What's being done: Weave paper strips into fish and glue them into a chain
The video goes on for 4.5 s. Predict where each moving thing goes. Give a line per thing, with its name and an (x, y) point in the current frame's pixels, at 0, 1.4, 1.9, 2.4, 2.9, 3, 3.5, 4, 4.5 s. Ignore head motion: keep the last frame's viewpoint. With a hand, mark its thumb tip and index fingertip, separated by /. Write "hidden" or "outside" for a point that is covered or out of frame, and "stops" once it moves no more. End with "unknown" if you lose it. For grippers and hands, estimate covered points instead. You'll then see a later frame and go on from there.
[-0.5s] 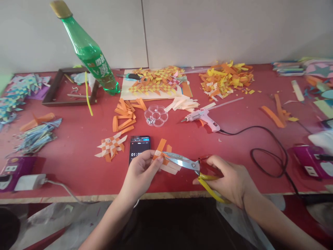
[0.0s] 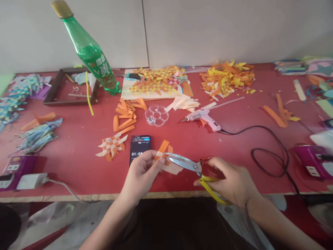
scissors with yellow and red handles: (200, 169) (201, 171) (201, 172) (212, 159) (221, 148) stops
orange and cream woven paper fish: (166, 158) (167, 161) (168, 161) (168, 161) (173, 161) (176, 164) (179, 144) stops
left hand: (165, 156)/(167, 162) (167, 158)/(168, 165) (167, 159)/(168, 165) (165, 156)/(165, 158) (171, 161)/(170, 163) (174, 163)/(173, 165) (144, 181)/(131, 177) (139, 186)/(130, 190) (137, 189)/(133, 194)
right hand: (197, 173)/(208, 168) (198, 177)/(208, 173) (198, 179)/(213, 176) (209, 166)/(220, 164) (209, 158)/(207, 149) (194, 164)/(192, 149) (191, 144)/(190, 135) (148, 161)/(145, 148) (132, 153)/(132, 129)

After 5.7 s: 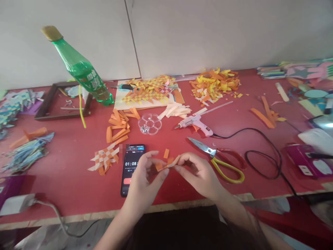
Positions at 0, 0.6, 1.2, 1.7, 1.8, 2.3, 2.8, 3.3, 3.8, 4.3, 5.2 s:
scissors with yellow and red handles: (214, 153) (214, 153) (214, 153) (214, 153) (214, 153) (215, 154) (209, 167) (200, 183) (199, 184) stops
orange and cream woven paper fish: (170, 165) (167, 169) (168, 172) (169, 172) (170, 174) (162, 168) (161, 167) (158, 165) (157, 165) (157, 166) (158, 168)
left hand: (167, 168)/(159, 155) (167, 170)/(158, 165) (168, 169)/(169, 171) (167, 170)/(167, 169) (168, 171)/(167, 171) (163, 169)/(155, 162) (162, 165)/(152, 159) (157, 163)/(146, 157) (159, 166)/(146, 162) (160, 166)/(146, 165) (160, 169)/(147, 168)
right hand: (177, 165)/(179, 167) (175, 170)/(177, 155) (177, 167)/(178, 165) (177, 174)/(174, 173) (178, 176)/(173, 176) (228, 161)/(223, 152) unknown

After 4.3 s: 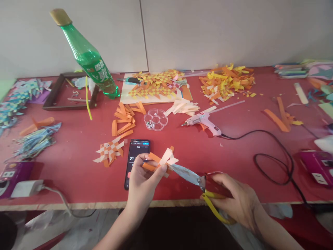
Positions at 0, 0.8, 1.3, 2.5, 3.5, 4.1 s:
scissors with yellow and red handles: (203, 183) (205, 185) (207, 188) hidden (224, 154) (224, 154)
orange and cream woven paper fish: (163, 162) (163, 165) (165, 169) (165, 165) (164, 174) (164, 166)
L-shaped cream paper scrap: hidden hidden hidden hidden (179, 152) (181, 138)
left hand: (165, 163)/(151, 160) (166, 165)/(152, 164) (169, 169)/(154, 165) (165, 162)/(157, 163) (166, 169)/(159, 166) (167, 166)/(159, 160)

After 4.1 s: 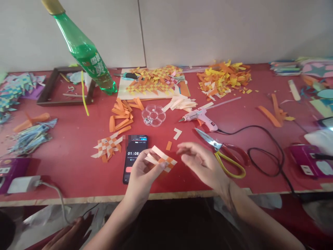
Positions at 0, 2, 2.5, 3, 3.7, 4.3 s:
scissors with yellow and red handles: (219, 147) (219, 147) hidden hidden (207, 186) (208, 185)
orange and cream woven paper fish: (162, 160) (165, 157) (164, 151) stops
left hand: (165, 160)/(157, 154) (166, 159)/(158, 160) (161, 153)/(156, 153) (161, 151)/(157, 147) stops
right hand: (182, 155)/(178, 148) (227, 160)/(224, 150) unknown

